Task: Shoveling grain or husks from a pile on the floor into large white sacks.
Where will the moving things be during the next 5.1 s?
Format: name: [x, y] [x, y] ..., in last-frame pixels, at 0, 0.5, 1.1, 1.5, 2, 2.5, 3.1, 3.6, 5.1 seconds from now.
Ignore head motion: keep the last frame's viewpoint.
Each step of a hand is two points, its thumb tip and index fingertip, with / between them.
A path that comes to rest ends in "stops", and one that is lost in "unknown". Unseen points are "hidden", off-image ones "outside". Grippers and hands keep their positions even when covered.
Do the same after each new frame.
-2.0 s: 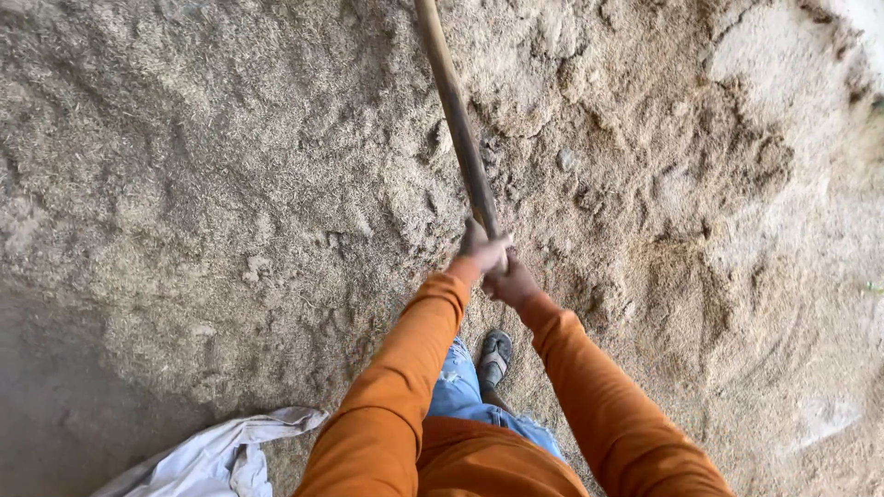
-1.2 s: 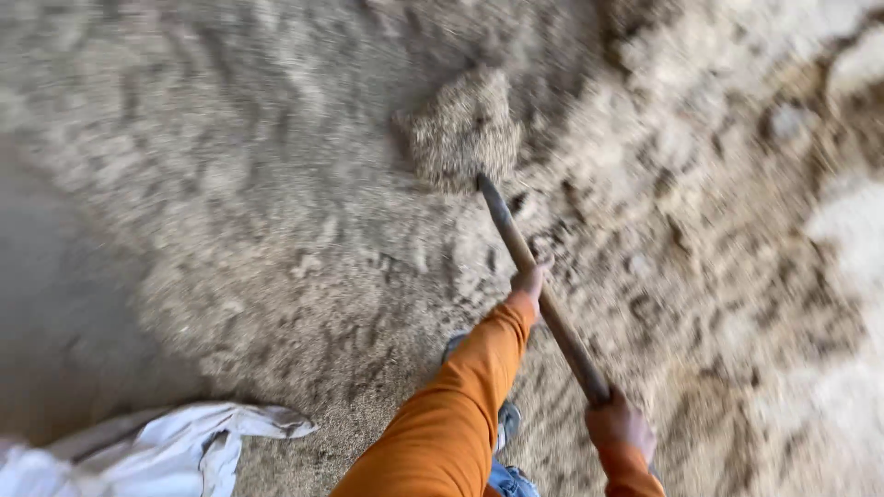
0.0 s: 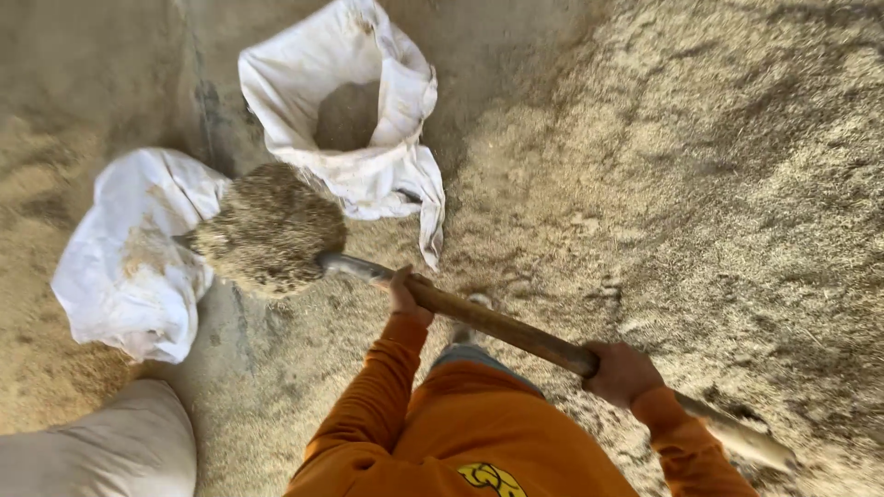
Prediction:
shovel with long wooden handle: [463, 312] [417, 289] [443, 225] [433, 248] [491, 310] [689, 464] [844, 445] [783, 392] [724, 451]
left hand: [411, 264]/[411, 269] [400, 260]/[407, 263] [446, 202]/[439, 213] [427, 223]/[428, 230] [509, 267]/[506, 268] outside outside [658, 476]/[671, 457] [764, 471]/[748, 470]
right hand: [583, 382]/[583, 364] [547, 388]/[550, 363] [569, 352]/[565, 331] [555, 359]/[568, 340] outside outside outside [563, 452]/[564, 463] outside

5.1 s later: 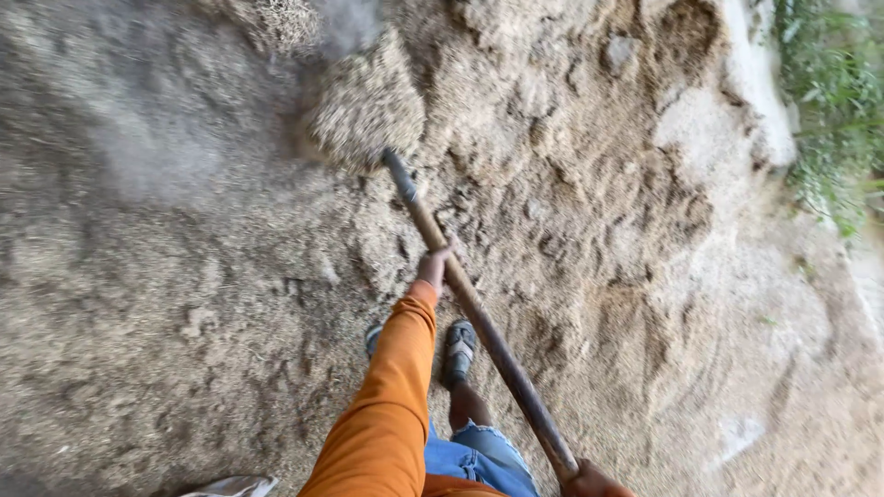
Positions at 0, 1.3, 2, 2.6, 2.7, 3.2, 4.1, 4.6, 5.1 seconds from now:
shovel with long wooden handle: [445, 260] outside outside outside outside outside [312, 239] [243, 147] [272, 130]
left hand: [457, 246]/[457, 255] outside outside outside outside outside [397, 369]/[397, 369] [346, 264]/[343, 274] [373, 258]/[370, 267]
right hand: [560, 480]/[567, 488] [332, 485]/[315, 470] outside outside outside outside/[413, 469] [402, 432]/[401, 435] [350, 340]/[363, 329] [366, 317]/[376, 313]

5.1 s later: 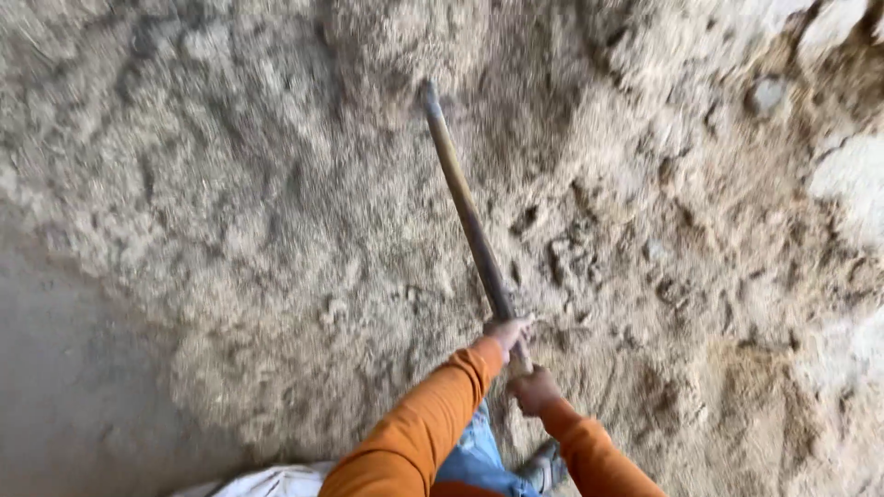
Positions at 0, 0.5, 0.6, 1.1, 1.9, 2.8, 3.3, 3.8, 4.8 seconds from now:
shovel with long wooden handle: [457, 186] [504, 312] [516, 330] [486, 389] outside outside outside [506, 377] [388, 239]
left hand: [535, 329]/[527, 335] [525, 322]/[520, 324] [527, 321]/[526, 325] [469, 346]/[463, 345] outside outside outside [548, 391]/[545, 388] [499, 350]/[497, 359]
right hand: [508, 380]/[514, 375] outside outside outside/[620, 496] outside outside outside unknown

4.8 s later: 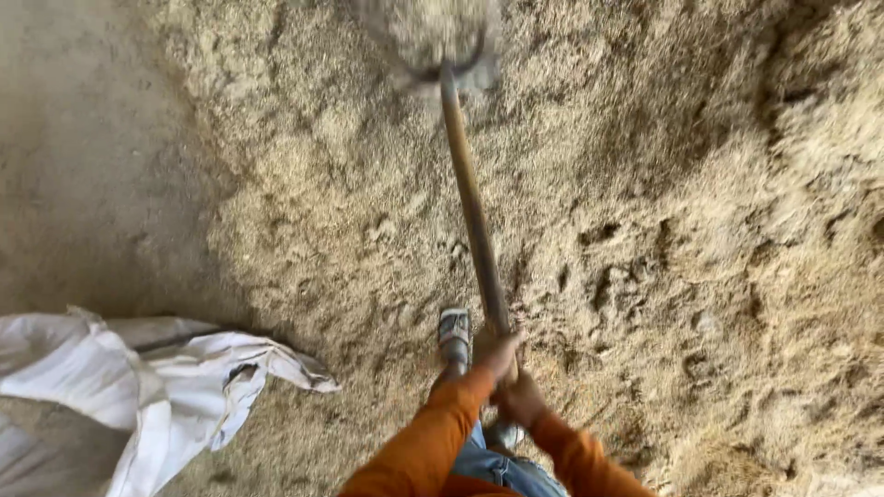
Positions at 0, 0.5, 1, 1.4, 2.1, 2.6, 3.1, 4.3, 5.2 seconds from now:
shovel with long wooden handle: [463, 168] [463, 177] [463, 201] [493, 150] [568, 317] [489, 344] [434, 389] [467, 424] outside
left hand: [520, 326]/[513, 334] [510, 350]/[504, 352] [526, 369]/[519, 366] [539, 225]/[533, 230] [528, 257]/[524, 257] [421, 307]/[427, 306] [370, 374]/[375, 371] [428, 397]/[443, 411] outside
right hand: [488, 381]/[495, 373] [485, 406]/[487, 397] [504, 396]/[508, 398] [539, 345]/[554, 331] [637, 395]/[647, 376] [608, 364]/[610, 364] [577, 373]/[567, 354] [634, 425]/[614, 389] outside/[819, 494]

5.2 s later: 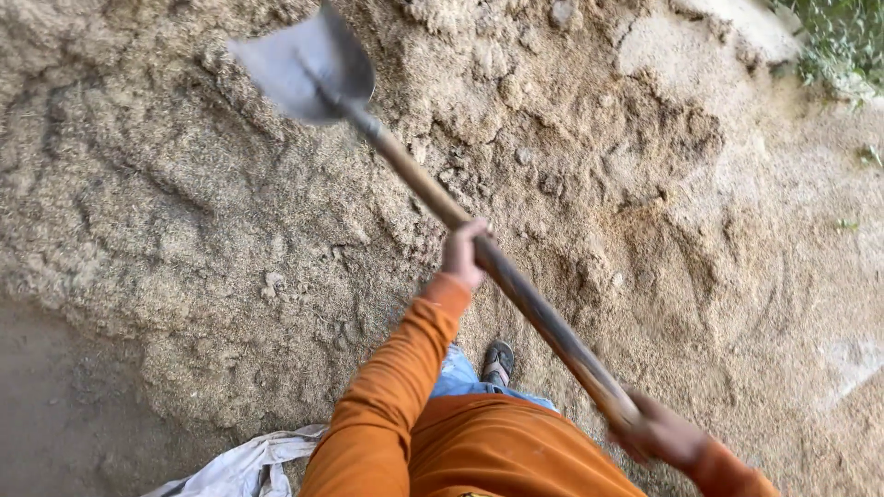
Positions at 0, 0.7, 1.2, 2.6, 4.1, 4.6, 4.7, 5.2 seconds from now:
shovel with long wooden handle: [445, 207] [418, 63] [420, 64] [487, 169] outside outside outside [396, 475]
left hand: [480, 224]/[480, 224] [472, 196]/[466, 200] [471, 220]/[461, 205] [501, 168]/[498, 170] outside outside outside [355, 477]/[358, 478]
right hand: [610, 419]/[607, 406] [448, 237]/[450, 236] [447, 268]/[447, 267] [580, 363]/[594, 356] [440, 453]/[428, 442] [467, 453]/[467, 452] [480, 441]/[476, 443] [530, 411]/[530, 381]

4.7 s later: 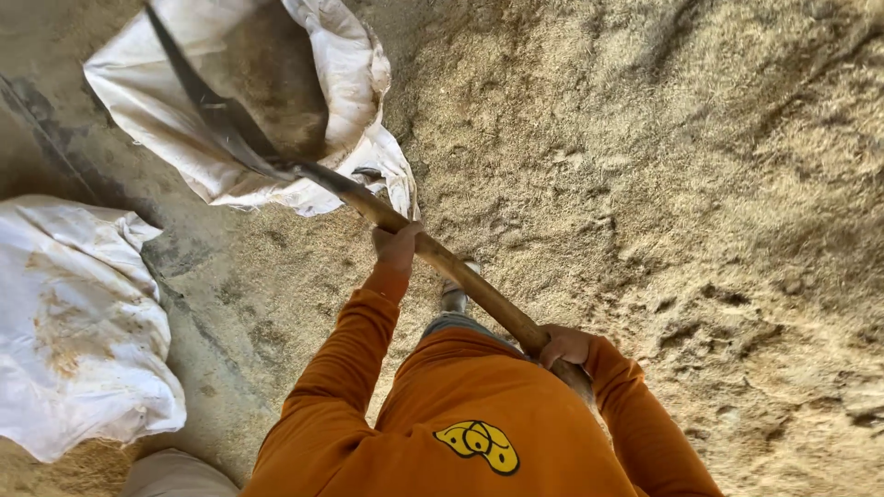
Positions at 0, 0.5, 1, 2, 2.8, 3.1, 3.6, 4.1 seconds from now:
shovel with long wooden handle: [407, 233] [497, 292] [667, 318] outside outside [883, 285] [768, 353] [683, 352]
left hand: [420, 224]/[407, 225] [472, 245]/[471, 248] [738, 320]/[720, 311] [814, 403]/[814, 389] [727, 377]/[721, 356] [710, 370]/[703, 350] [718, 394]/[696, 369] [702, 351]/[691, 351]
right hand: [540, 369]/[528, 361] [599, 429]/[618, 423] outside [727, 390]/[721, 383] [629, 353]/[616, 350] [619, 351]/[603, 349] [584, 461]/[572, 462] outside

